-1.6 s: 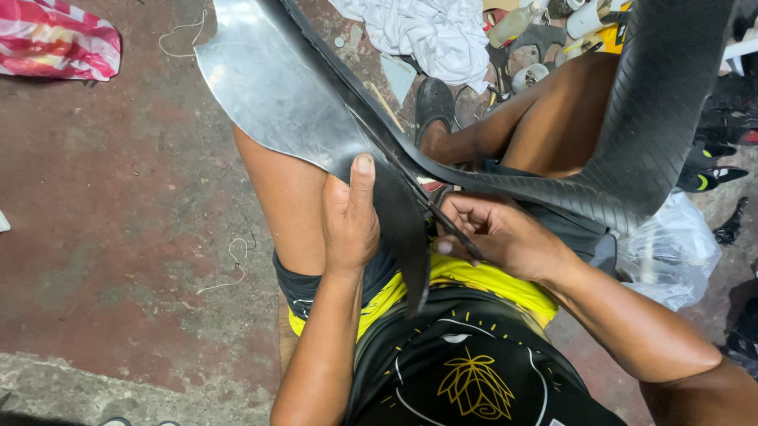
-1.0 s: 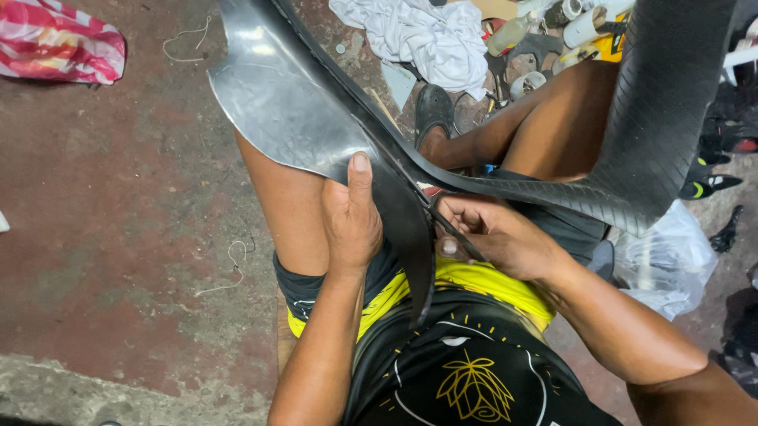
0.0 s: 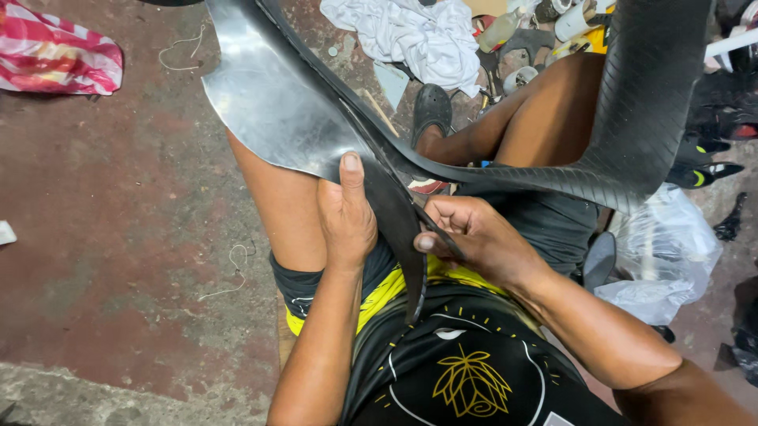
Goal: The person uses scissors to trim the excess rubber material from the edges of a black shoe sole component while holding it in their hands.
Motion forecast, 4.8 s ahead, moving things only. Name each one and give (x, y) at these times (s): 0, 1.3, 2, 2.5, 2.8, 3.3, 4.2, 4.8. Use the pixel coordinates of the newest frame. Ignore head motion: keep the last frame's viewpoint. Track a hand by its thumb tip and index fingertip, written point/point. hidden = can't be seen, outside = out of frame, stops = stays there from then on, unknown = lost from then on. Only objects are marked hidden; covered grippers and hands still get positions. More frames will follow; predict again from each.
large metal scissors: (412, 201) (411, 184) (403, 186) (385, 186) (374, 181) (393, 174) (431, 154) (412, 168)
black rubber sole piece: (317, 124) (326, 147) (323, 140) (316, 137) (307, 137) (312, 125) (339, 130) (316, 136)
large ribbed black rubber sheet: (640, 118) (478, 177) (488, 180) (512, 189) (506, 185) (524, 180) (672, 33) (658, 64)
left hand: (348, 154)/(371, 153) (332, 164)/(343, 137) (331, 156)/(349, 139) (330, 152)/(341, 136) (321, 154)/(337, 142) (327, 143)/(344, 129) (359, 137)/(371, 124) (353, 142)/(362, 142)
right hand: (414, 241)/(443, 246) (422, 216)/(419, 212) (414, 217)/(420, 211) (405, 210)/(413, 209) (399, 210)/(394, 209) (413, 207)/(411, 197) (492, 190)/(438, 186) (441, 223)/(452, 204)

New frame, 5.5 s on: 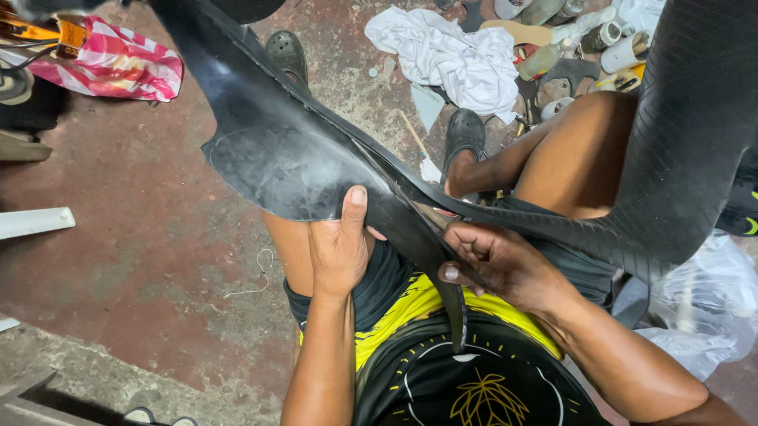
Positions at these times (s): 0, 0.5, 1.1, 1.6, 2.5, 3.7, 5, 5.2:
black rubber sole piece: (326, 175) (332, 172) (331, 171) (330, 172) (337, 174) (349, 183) stops
large ribbed black rubber sheet: (687, 154) (701, 158) (702, 156) (704, 163) (710, 162) (722, 168) stops
left hand: (356, 190)/(371, 182) (368, 191)/(381, 186) (357, 184)/(360, 168) (361, 188)/(361, 168) (367, 190)/(365, 170) (364, 193)/(366, 178) (377, 194)/(376, 180) (372, 193)/(370, 176)
right hand: (450, 264)/(474, 266) (434, 265)/(456, 261) (438, 277)/(455, 271) (441, 279)/(458, 277) (438, 271)/(458, 275) (439, 272)/(447, 262) (434, 266)/(444, 270) (436, 264)/(448, 271)

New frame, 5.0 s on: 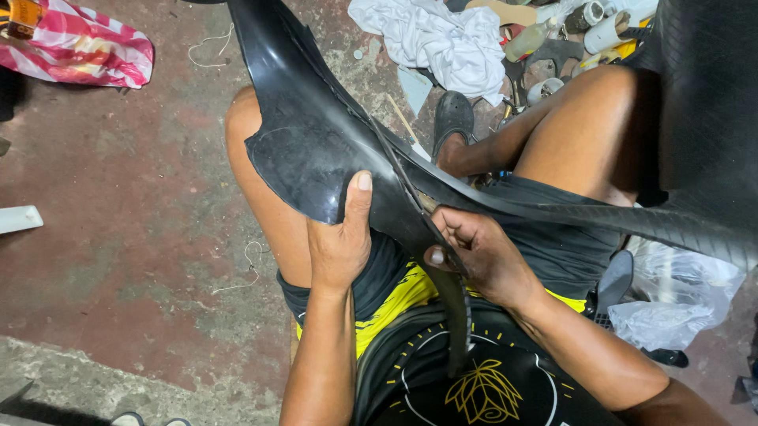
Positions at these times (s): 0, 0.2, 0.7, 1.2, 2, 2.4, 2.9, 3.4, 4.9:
large metal scissors: (415, 199) (410, 199) (414, 198) (409, 199) (408, 196) (417, 199) (415, 193) (428, 191) (412, 178)
black rubber sole piece: (338, 166) (332, 163) (340, 166) (334, 162) (338, 163) (348, 158) (350, 155) (373, 153) (364, 164)
large ribbed black rubber sheet: (711, 136) (711, 138) (717, 135) (711, 136) (712, 126) (714, 127) (715, 117) (717, 128) (613, 83)
left hand: (361, 180)/(359, 165) (355, 178)/(353, 161) (365, 182)/(364, 172) (358, 182)/(358, 168) (346, 180)/(342, 156) (366, 172)/(363, 159) (364, 170)/(362, 155) (389, 167)/(384, 157) (357, 152)/(321, 101)
right hand: (422, 251)/(433, 254) (424, 250)/(437, 255) (423, 253)/(426, 246) (432, 241)/(431, 249) (437, 243)/(439, 249) (439, 252)/(427, 228) (434, 257)/(442, 255) (438, 240)/(442, 240) (426, 251)/(441, 243)

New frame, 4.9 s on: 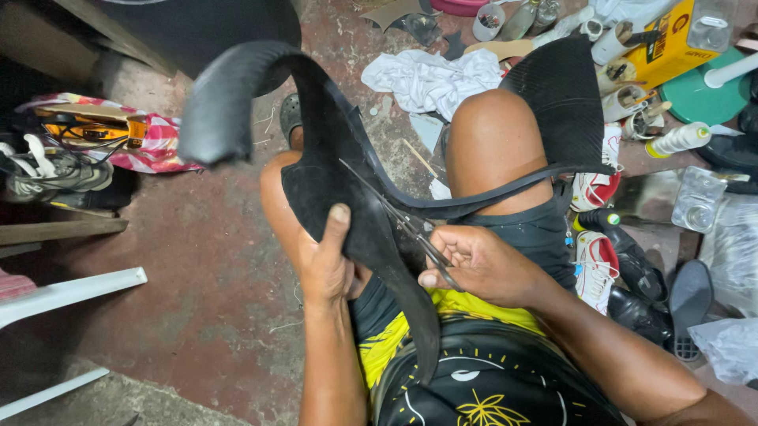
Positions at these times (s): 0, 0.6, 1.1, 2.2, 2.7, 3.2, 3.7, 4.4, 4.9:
large metal scissors: (403, 218) (405, 213) (401, 217) (395, 220) (401, 226) (395, 229) (394, 222) (387, 218) (381, 215)
black rubber sole piece: (355, 213) (361, 215) (363, 221) (363, 228) (367, 238) (361, 241) (366, 240) (356, 244) (349, 252)
large ribbed black rubber sheet: (563, 106) (567, 109) (568, 110) (572, 112) (570, 119) (563, 120) (569, 123) (563, 123) (565, 128)
left hand: (342, 206)/(316, 168) (348, 200)/(333, 170) (349, 203)/(354, 192) (346, 212)/(352, 199) (346, 204)/(346, 191) (345, 208)/(348, 198) (352, 207)/(351, 201) (344, 208)/(348, 198) (336, 210)/(342, 194)
right hand: (423, 282)/(439, 272) (425, 268)/(443, 269) (428, 257)/(427, 264) (421, 267)/(434, 272) (422, 287)/(439, 279) (426, 282)/(437, 280) (420, 280)/(432, 274) (418, 283)/(426, 271) (423, 275)/(433, 270)

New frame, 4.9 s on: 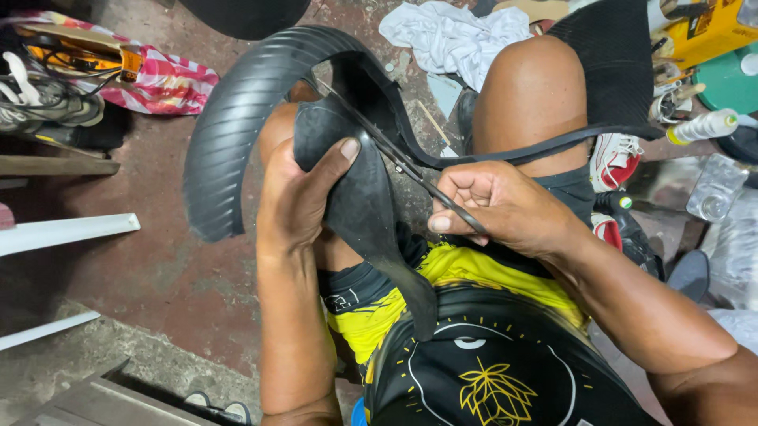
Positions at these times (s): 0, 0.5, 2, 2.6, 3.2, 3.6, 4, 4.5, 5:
large metal scissors: (397, 160) (396, 157) (390, 138) (392, 130) (389, 138) (393, 144) (401, 135) (302, 42) (312, 71)
black rubber sole piece: (360, 195) (367, 203) (352, 216) (345, 210) (342, 228) (320, 219) (318, 199) (265, 179) (240, 191)
large ribbed black rubber sheet: (614, 65) (613, 72) (611, 68) (609, 67) (619, 43) (622, 41) (621, 49) (531, 27) (430, 67)
left hand: (350, 148)/(357, 133) (361, 151)/(355, 121) (350, 142)/(341, 133) (341, 137)/(342, 130) (346, 149)/(345, 132) (334, 158)/(332, 143) (343, 159)/(338, 128) (198, 112)/(206, 111) (148, 155)/(162, 153)
right hand: (436, 225)/(446, 223) (419, 218)/(445, 215) (415, 210)/(440, 200) (420, 186)/(447, 187) (396, 198)/(422, 187) (412, 200)/(428, 189) (405, 172)/(400, 166) (326, 43)/(345, 93) (336, 37)/(366, 107)

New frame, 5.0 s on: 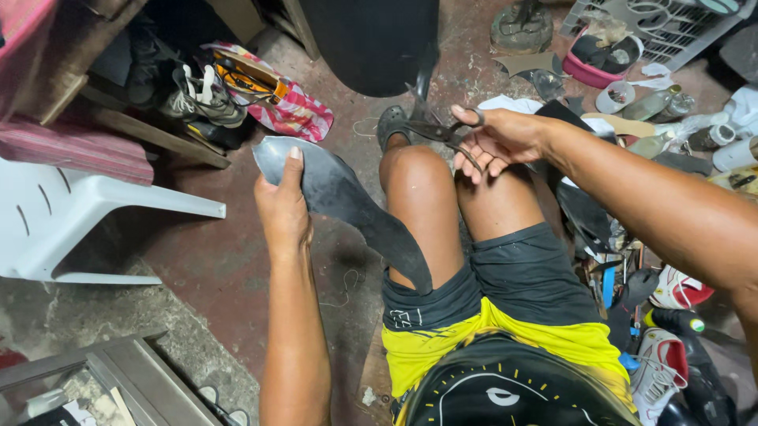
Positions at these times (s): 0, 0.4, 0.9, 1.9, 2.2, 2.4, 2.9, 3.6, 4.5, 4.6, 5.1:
large metal scissors: (429, 128) (465, 126) (510, 131) (558, 134) (562, 131) (574, 125) (600, 110) (587, 120) (550, 138) (547, 139) (535, 137)
black rubber sole piece: (343, 199) (365, 168) (461, 147) (441, 91) (450, 94) (481, 128) (490, 142) (496, 108) (472, 111) (470, 112) (458, 115)
left hand: (294, 151)/(301, 153) (312, 115)/(322, 118) (414, 73)/(426, 76) (475, 138)/(457, 113) (478, 130)/(458, 101) (495, 146)/(490, 122) (513, 168)/(515, 151) (545, 111)/(518, 80) (528, 112)/(499, 85) (524, 112)/(495, 85) (518, 112)/(492, 86)
right hand: (458, 108)/(460, 166) (486, 155)/(465, 174) (507, 178)/(506, 175) (545, 176)/(534, 176) (540, 180)/(537, 174) (547, 175)/(544, 168) (568, 160)/(564, 153) (572, 174)/(564, 178) (536, 193)/(531, 195) (534, 193)/(529, 196) (518, 193)/(522, 198)

